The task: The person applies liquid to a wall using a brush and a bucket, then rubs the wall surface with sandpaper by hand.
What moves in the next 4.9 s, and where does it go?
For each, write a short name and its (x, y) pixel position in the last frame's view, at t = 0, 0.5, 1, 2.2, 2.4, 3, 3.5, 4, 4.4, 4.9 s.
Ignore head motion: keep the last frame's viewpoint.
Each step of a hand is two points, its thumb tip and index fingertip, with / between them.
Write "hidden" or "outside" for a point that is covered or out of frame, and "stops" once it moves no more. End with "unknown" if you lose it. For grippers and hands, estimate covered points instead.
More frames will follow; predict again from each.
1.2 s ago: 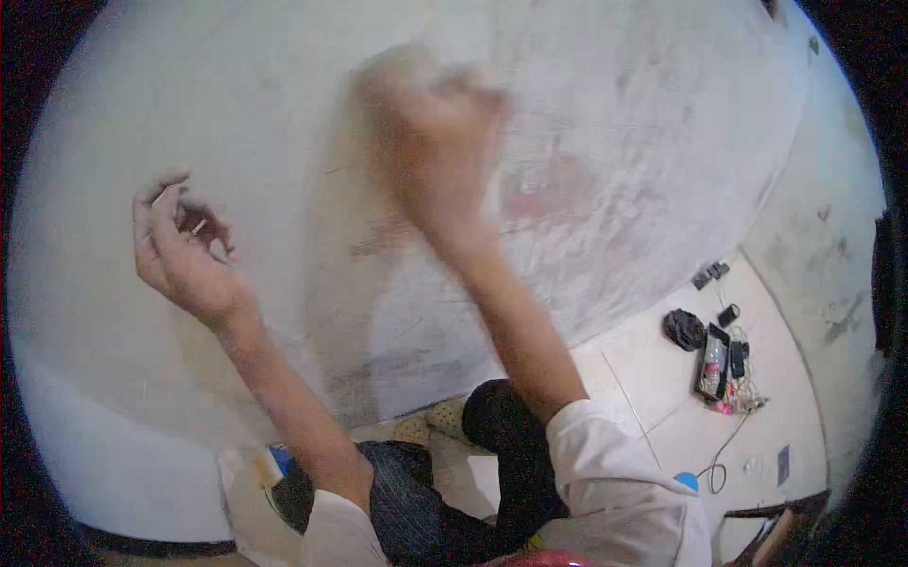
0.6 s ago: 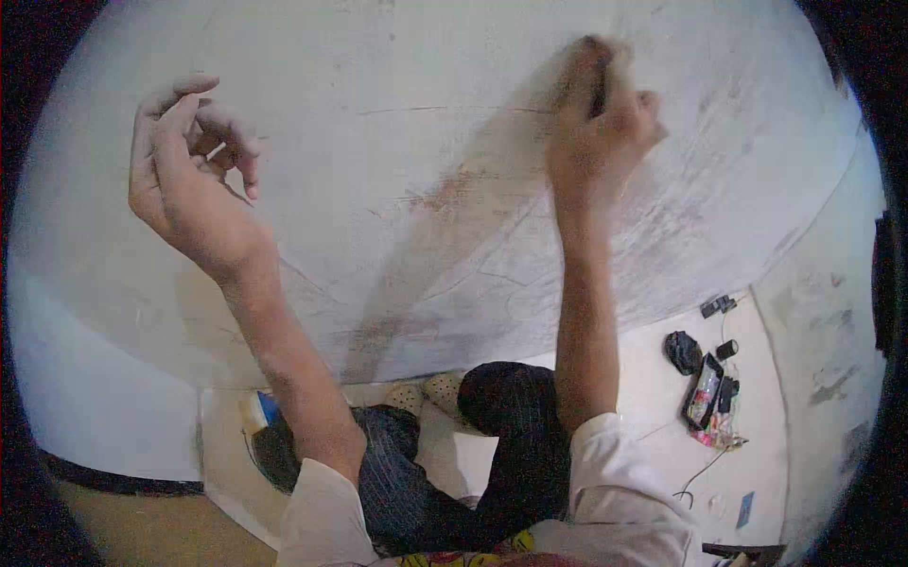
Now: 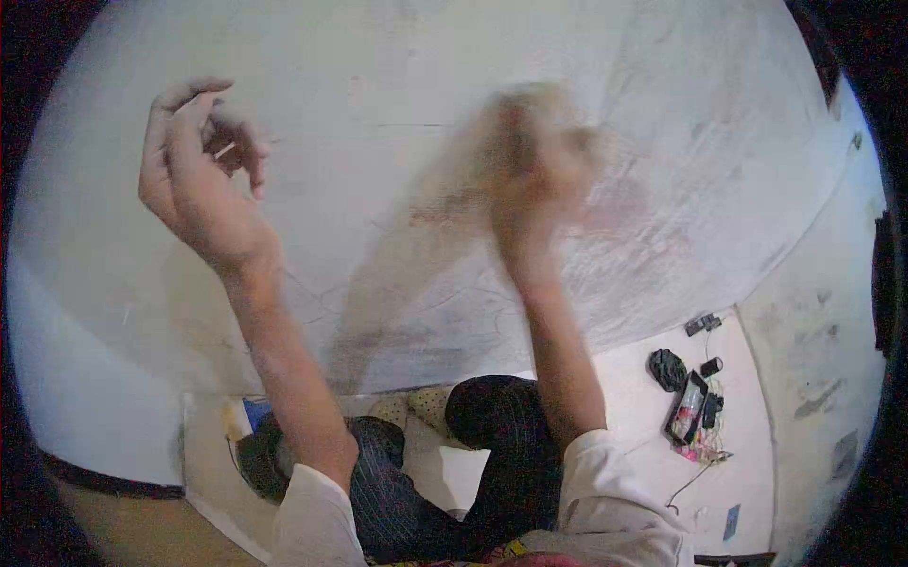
folded piece of sandpaper: (536, 105) (540, 149) (538, 200) (572, 177) outside (610, 63) (581, 154) (576, 152) (572, 151) (599, 99)
left hand: (202, 93)/(231, 77) (192, 104)/(224, 81) (186, 106)/(216, 81) (192, 86)/(223, 66) (194, 86)/(223, 69) (170, 101)/(199, 83) (176, 93)/(207, 74) (181, 95)/(213, 76) (155, 107)/(187, 86) (160, 107)/(187, 85)
right hand: (509, 129)/(510, 109) (513, 159)/(517, 146) (535, 197)/(541, 184) (559, 185)/(564, 163) (589, 17)/(589, 2) (587, 74)/(590, 62) (575, 160)/(572, 136) outside (564, 155)/(562, 143) outside

